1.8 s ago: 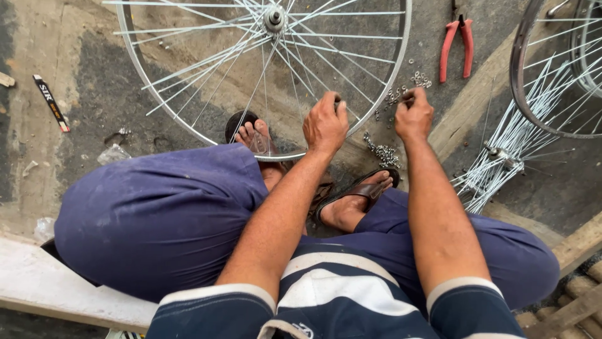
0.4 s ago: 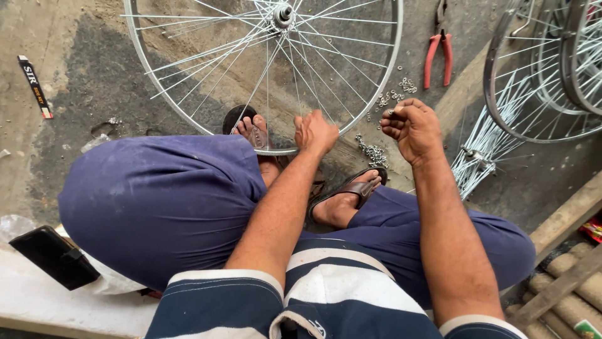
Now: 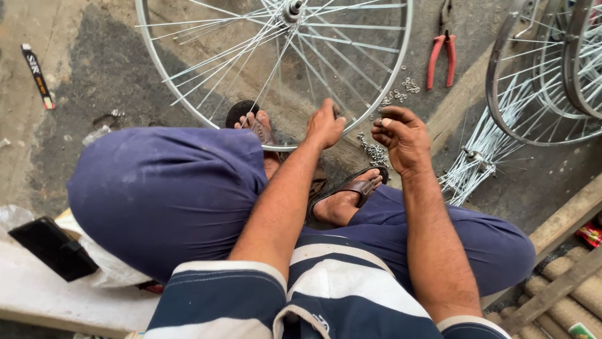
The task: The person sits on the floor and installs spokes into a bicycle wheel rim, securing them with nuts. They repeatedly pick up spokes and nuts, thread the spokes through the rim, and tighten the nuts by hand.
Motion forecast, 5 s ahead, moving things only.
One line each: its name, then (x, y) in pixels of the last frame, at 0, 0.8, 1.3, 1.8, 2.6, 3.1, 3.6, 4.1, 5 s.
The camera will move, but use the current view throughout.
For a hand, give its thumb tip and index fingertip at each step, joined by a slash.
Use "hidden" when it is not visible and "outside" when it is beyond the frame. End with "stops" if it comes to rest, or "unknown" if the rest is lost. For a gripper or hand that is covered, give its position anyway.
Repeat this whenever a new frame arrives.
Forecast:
silver bicycle wheel: (293, 11) (294, 23) (296, 23) (293, 21) (294, 22) (289, 21) (288, 23) (284, 14) (279, 6)
thin silver spoke: (309, 73) (323, 73) (325, 74) (325, 74) (327, 75) (325, 73) (323, 76) hidden hidden
small metal spoke nut: (378, 121) (349, 135) (349, 136) (354, 133) (350, 137) (348, 135) (348, 137) hidden hidden
left hand: (341, 119)/(334, 110) (346, 117)/(341, 111) (345, 118)/(342, 114) (348, 120)/(343, 111) (349, 115)/(343, 111) (347, 113)/(341, 111) (348, 113)/(342, 110) (351, 132)/(359, 118) (350, 130)/(355, 115)
right hand: (386, 122)/(386, 113) (349, 135)/(363, 127) (349, 134)/(362, 129) (350, 135)/(351, 129) (349, 133)/(351, 127) (346, 132)/(347, 126) (348, 133)/(348, 127) (349, 130)/(350, 127) (346, 135)/(349, 129)

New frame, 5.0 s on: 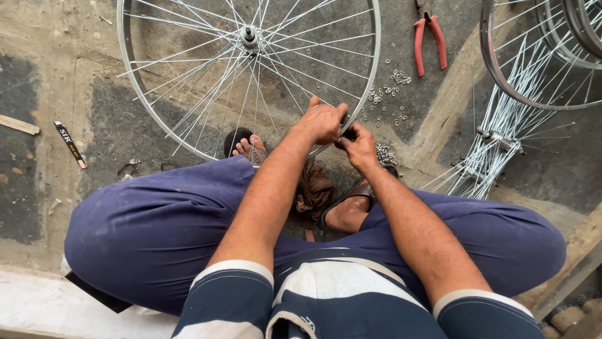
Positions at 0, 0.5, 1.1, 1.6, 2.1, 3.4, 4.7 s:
silver bicycle wheel: (249, 40) (252, 39) (253, 37) (251, 33) (255, 34) (261, 32) (251, 15)
left hand: (338, 135)/(339, 119) (331, 128)/(338, 120) (323, 125)/(339, 118) (324, 122)/(337, 113) (332, 127)/(342, 111) (259, 80)/(247, 68) (237, 59)/(242, 33)
right hand: (338, 139)/(339, 133) (347, 139)/(348, 132) (384, 104)/(384, 101) (375, 113)/(374, 106) (361, 131)/(363, 132) (329, 123)/(326, 118) (320, 129)/(317, 124)

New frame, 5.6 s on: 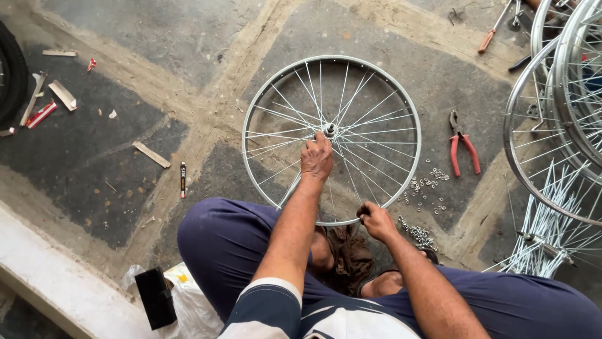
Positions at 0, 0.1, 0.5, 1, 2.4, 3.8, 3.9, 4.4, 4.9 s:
silver bicycle wheel: (330, 135) (330, 133) (331, 127) (326, 128) (301, 129) (303, 134) stops
thin silver spoke: (304, 172) (304, 171) (314, 169) (316, 167) (327, 164) stops
left hand: (322, 148)/(320, 145) (323, 150)/(320, 148) (314, 155)/(315, 151) (318, 167)/(320, 154) (356, 188)/(352, 190) (354, 204)/(359, 196) (356, 201)/(360, 193) (356, 205)/(358, 200) (353, 203)/(362, 199)

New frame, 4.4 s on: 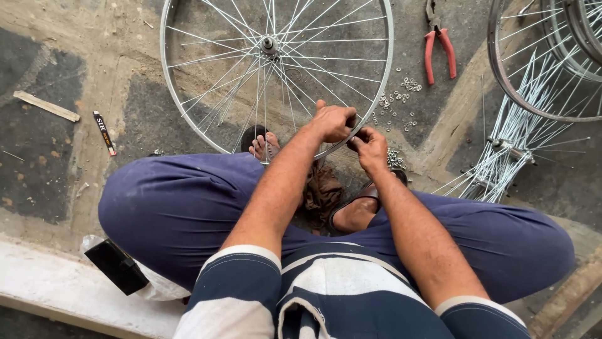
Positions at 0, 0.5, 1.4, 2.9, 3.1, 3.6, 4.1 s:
left hand: (347, 134)/(349, 128) (344, 133)/(354, 126) (342, 133)/(350, 131) (346, 133)/(353, 128) (348, 136)/(353, 126) (355, 116)/(363, 115) (365, 102)/(366, 99)
right hand: (352, 138)/(351, 133) (351, 139)/(351, 134) (351, 142)/(351, 137) (351, 143)/(352, 136) (350, 144)/(352, 137) (392, 119)/(396, 114) (407, 96)/(406, 94)

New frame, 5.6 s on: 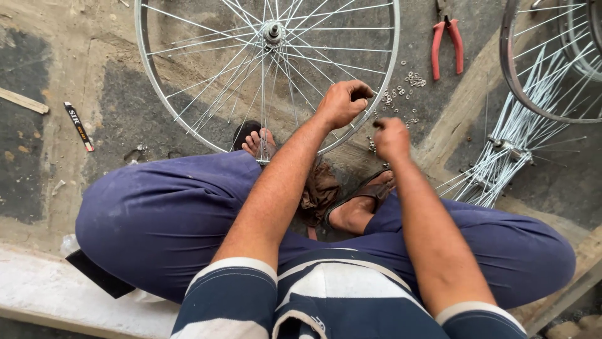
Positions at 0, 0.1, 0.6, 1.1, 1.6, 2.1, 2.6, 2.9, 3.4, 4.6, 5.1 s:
silver bicycle wheel: (272, 34) (273, 33) (267, 35) (275, 34) (256, 28) (249, 27) (253, 27) (253, 25) (251, 24) (251, 26) (263, 18)
thin silver spoke: hidden hidden hidden (275, 94) (301, 83) (304, 73) (308, 74) (307, 72) (302, 66) (302, 67) (319, 62)
small metal spoke nut: hidden (383, 110) (384, 108) (375, 108) (367, 108) (349, 124) (348, 126) (348, 126) (349, 125) hidden hidden
left hand: (363, 102)/(370, 95) (366, 104)/(371, 98) (379, 106)/(383, 99) (300, 107)/(282, 99) (332, 127)/(326, 123) (337, 110)/(332, 107) (340, 110)/(335, 107) (340, 109)/(335, 109) (338, 122)/(345, 110) (346, 124)/(347, 106) (354, 124)/(363, 101)
right hand: (380, 126)/(375, 119) (385, 113)/(382, 107) (384, 109)/(386, 102) (367, 125)/(369, 119) (368, 109)/(371, 103) (348, 125)/(357, 120) (349, 125)/(356, 121) (349, 125)/(350, 120) (348, 127)/(346, 123) (346, 130)/(350, 124) (356, 127)/(362, 123)

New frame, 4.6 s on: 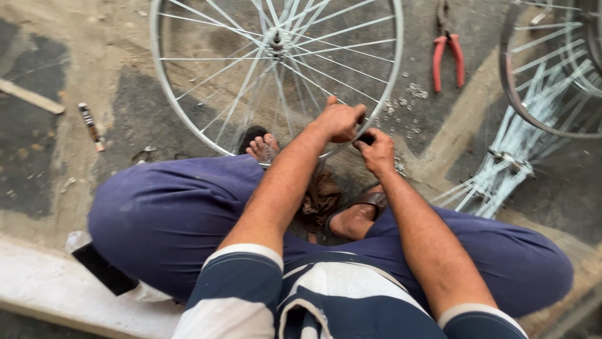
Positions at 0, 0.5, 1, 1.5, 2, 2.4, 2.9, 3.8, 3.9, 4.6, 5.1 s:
silver bicycle wheel: (277, 42) (287, 36) (286, 37) (285, 38) (293, 37) (292, 37) (293, 40) (291, 37) (291, 38) stops
thin silver spoke: (319, 82) (335, 79) (331, 81) (329, 83) hidden hidden hidden hidden hidden hidden hidden
thin silver spoke: hidden hidden hidden hidden hidden hidden (262, 95) (317, 85) (316, 87) (318, 89) (322, 90)
left hand: (357, 137)/(358, 121) (365, 138)/(373, 117) (365, 135)/(372, 120) (370, 136)/(369, 122) (326, 89)/(332, 86) (285, 82)/(276, 59) (271, 73)/(267, 72) (352, 127)/(341, 124) (351, 130)/(341, 130) (351, 123)/(346, 118) (358, 127)/(358, 120)
right hand: (356, 143)/(360, 138) (365, 141)/(371, 138) (364, 139)/(370, 136) (370, 138)/(369, 134) (353, 116)/(366, 102) (329, 129)/(330, 123) (318, 149)/(321, 140) (409, 135)/(414, 128) (406, 137)/(410, 129) (397, 136)/(399, 130) (367, 118)/(373, 112)

